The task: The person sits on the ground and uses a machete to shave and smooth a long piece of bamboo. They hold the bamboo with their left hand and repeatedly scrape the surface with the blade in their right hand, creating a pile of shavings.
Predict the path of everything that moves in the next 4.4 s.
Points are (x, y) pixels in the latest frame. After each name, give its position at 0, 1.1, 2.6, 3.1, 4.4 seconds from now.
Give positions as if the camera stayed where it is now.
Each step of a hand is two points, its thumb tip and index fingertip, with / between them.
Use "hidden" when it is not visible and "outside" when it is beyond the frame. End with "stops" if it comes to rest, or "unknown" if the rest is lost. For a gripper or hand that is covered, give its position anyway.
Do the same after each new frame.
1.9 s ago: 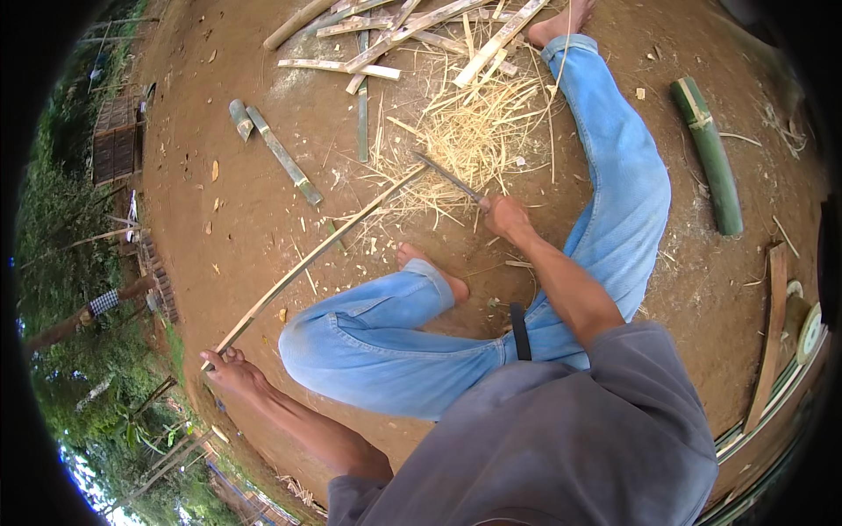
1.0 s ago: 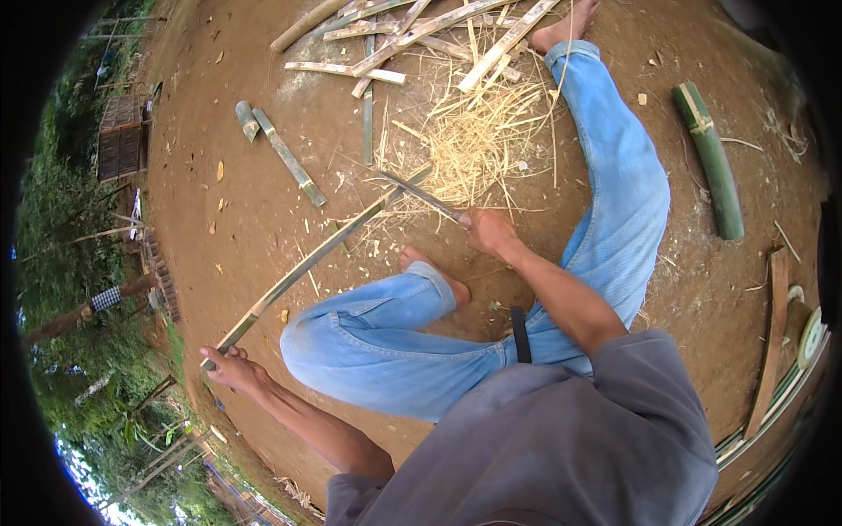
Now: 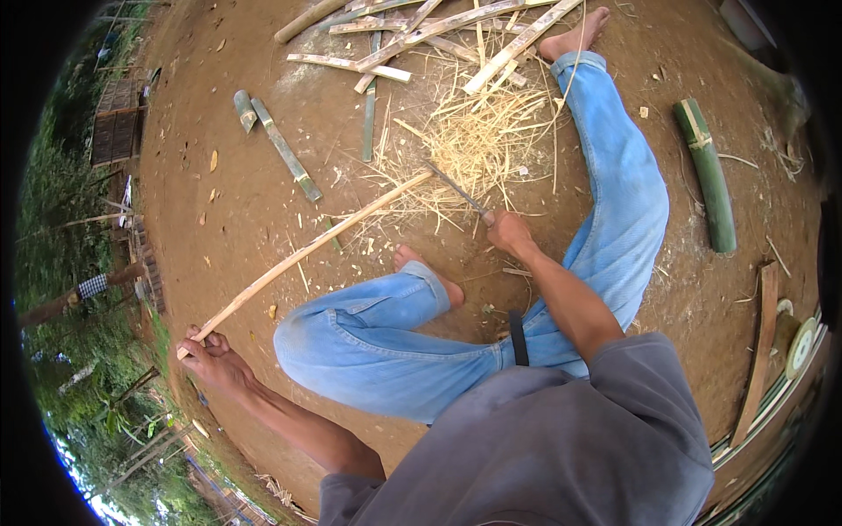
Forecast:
long split bamboo strip: (303, 252) (284, 259) (296, 255) (278, 201) (268, 154)
machete: (460, 192) (400, 218) (439, 196) (460, 183) (462, 182)
left hand: (184, 342)/(192, 337) (174, 333)/(186, 336) (181, 326)/(197, 342) (152, 235)/(158, 248) (140, 153)/(145, 151)
right hand: (492, 222)/(494, 221) (456, 254)/(458, 246) (475, 225)/(482, 226) (481, 213)/(493, 221) (487, 218)/(494, 219)

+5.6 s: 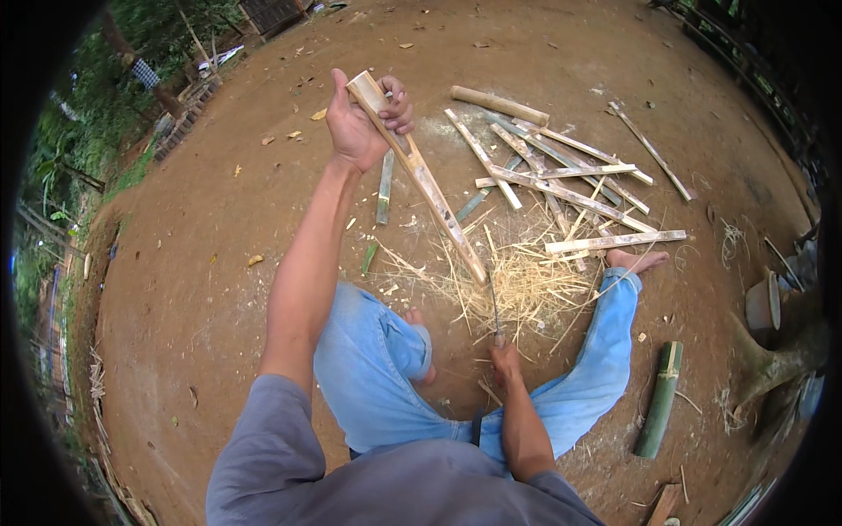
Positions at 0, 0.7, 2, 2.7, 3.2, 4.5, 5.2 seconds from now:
long split bamboo strip: (421, 174) (468, 125) (415, 349) stops
machete: (495, 305) (517, 283) (472, 316) (454, 317) (447, 324) (467, 311) (459, 319)
left hand: (328, 70)/(394, 97) (467, 171)/(469, 170) (402, 366)/(406, 371) stops
right hand: (491, 346)/(494, 348) (494, 329)/(498, 334) (500, 347)/(502, 349) (490, 343)/(493, 344) (488, 351)/(489, 348) (494, 346)/(496, 343) (497, 340)/(499, 340)

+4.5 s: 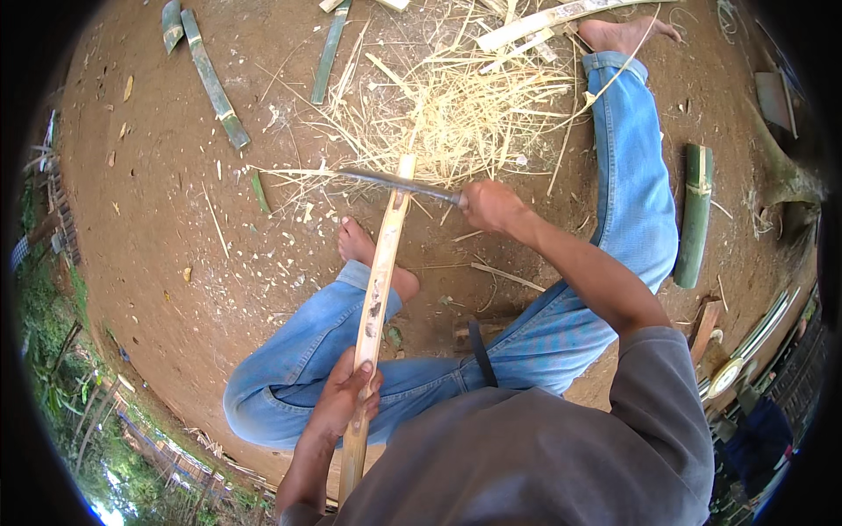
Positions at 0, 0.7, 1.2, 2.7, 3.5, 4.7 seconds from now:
machete: (409, 185) (405, 199) (405, 194) (404, 212) (404, 208) (414, 186)
right hand: (468, 217)/(469, 206) (469, 203)/(471, 197) (466, 198)/(470, 193) (476, 206)/(478, 200) (473, 209)/(475, 203) (476, 191)/(483, 191)

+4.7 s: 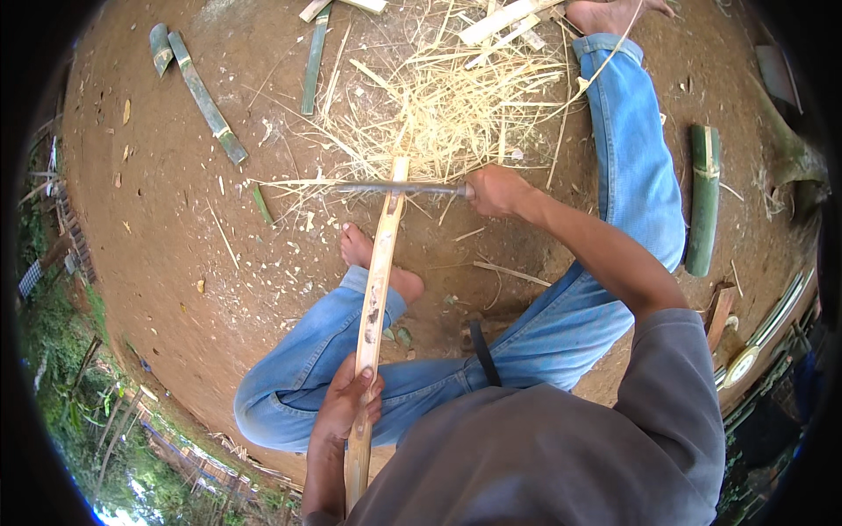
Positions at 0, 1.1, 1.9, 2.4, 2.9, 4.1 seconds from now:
machete: (410, 188) (390, 212) (410, 194) (412, 171) (421, 173) (406, 210)
left hand: (370, 369)/(376, 357) (355, 361)/(371, 358) (352, 359)/(371, 359) (345, 357)/(366, 359) (341, 353)/(361, 356) (386, 357)/(392, 360)
right hand: (474, 190)/(482, 189) (463, 219)/(464, 210) (478, 192)/(482, 189) (470, 194)/(473, 190) (486, 189)/(490, 187) (478, 204)/(480, 199)

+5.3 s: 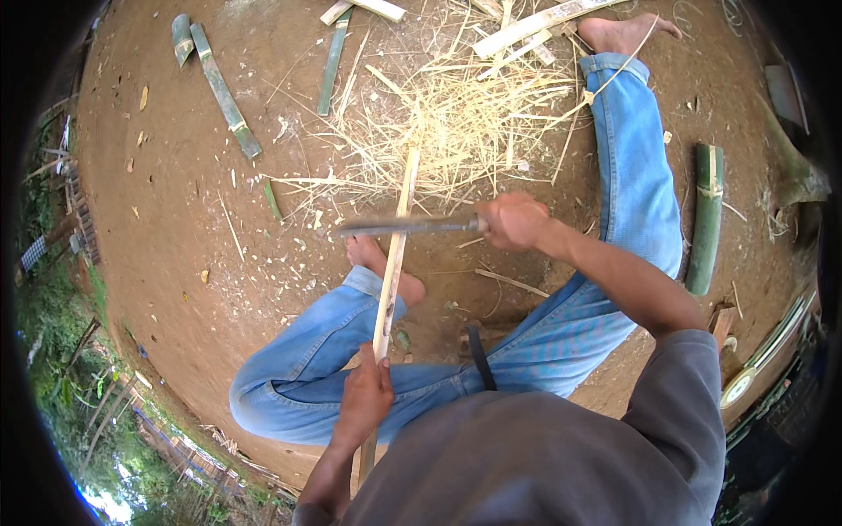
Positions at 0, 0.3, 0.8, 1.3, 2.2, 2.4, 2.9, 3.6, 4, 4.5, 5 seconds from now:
long split bamboo strip: (385, 305) (388, 303) (391, 299) (391, 301) (391, 299) (391, 298) (391, 307) (390, 302) (393, 304) (391, 318) (390, 346)
machete: (416, 226) (424, 202) (444, 166) (428, 227) (456, 159) (444, 168) (414, 225) (438, 155) (436, 160) (415, 252) (399, 320)
left hand: (385, 359)/(377, 352) (387, 365)/(378, 346) (386, 370)/(371, 337) (384, 370)/(368, 330) (387, 368)/(373, 328) (388, 362)/(382, 338) (380, 358)/(389, 378) (383, 364)/(387, 379) (387, 364)/(391, 379) (357, 411)/(405, 415) (396, 439)/(404, 427)
right hand: (492, 224)/(493, 214) (496, 200)/(499, 192) (501, 200)/(505, 194) (502, 215)/(503, 210) (504, 183)/(509, 182) (498, 197)/(503, 196) (487, 242)/(488, 237) (491, 187)/(494, 186) (494, 185)/(499, 182) (495, 268)/(496, 263) (484, 327)/(483, 318)

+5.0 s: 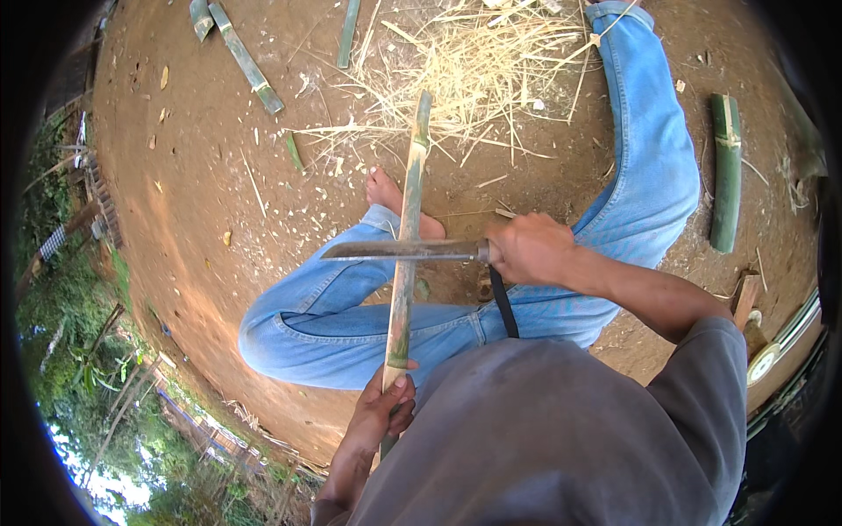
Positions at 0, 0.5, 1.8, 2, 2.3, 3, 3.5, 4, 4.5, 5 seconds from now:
long split bamboo strip: (404, 274) (408, 254) (402, 241) (400, 242) (399, 244) (403, 241) (400, 256) (404, 247) (406, 242) (400, 237)
machete: (414, 250) (417, 265) (436, 138) (425, 207) (416, 200) (438, 156) (420, 241) (423, 285) (459, 89) (405, 327)
left hand: (406, 376)/(416, 366) (408, 374)/(418, 365) (412, 341)/(414, 329) (411, 342)/(413, 330) (411, 343)/(412, 331) (414, 345)/(411, 332) (410, 376)/(408, 352) (411, 373)/(410, 353) (412, 372)/(410, 350) (405, 348)/(413, 351)
right hand: (502, 257)/(502, 249) (503, 234)/(505, 228) (505, 181)/(508, 178) (505, 188)/(508, 184) (505, 199)/(507, 195) (514, 172)/(512, 171) (510, 236)/(509, 229) (512, 238)/(511, 230) (517, 122)/(525, 125) (504, 306)/(503, 295)

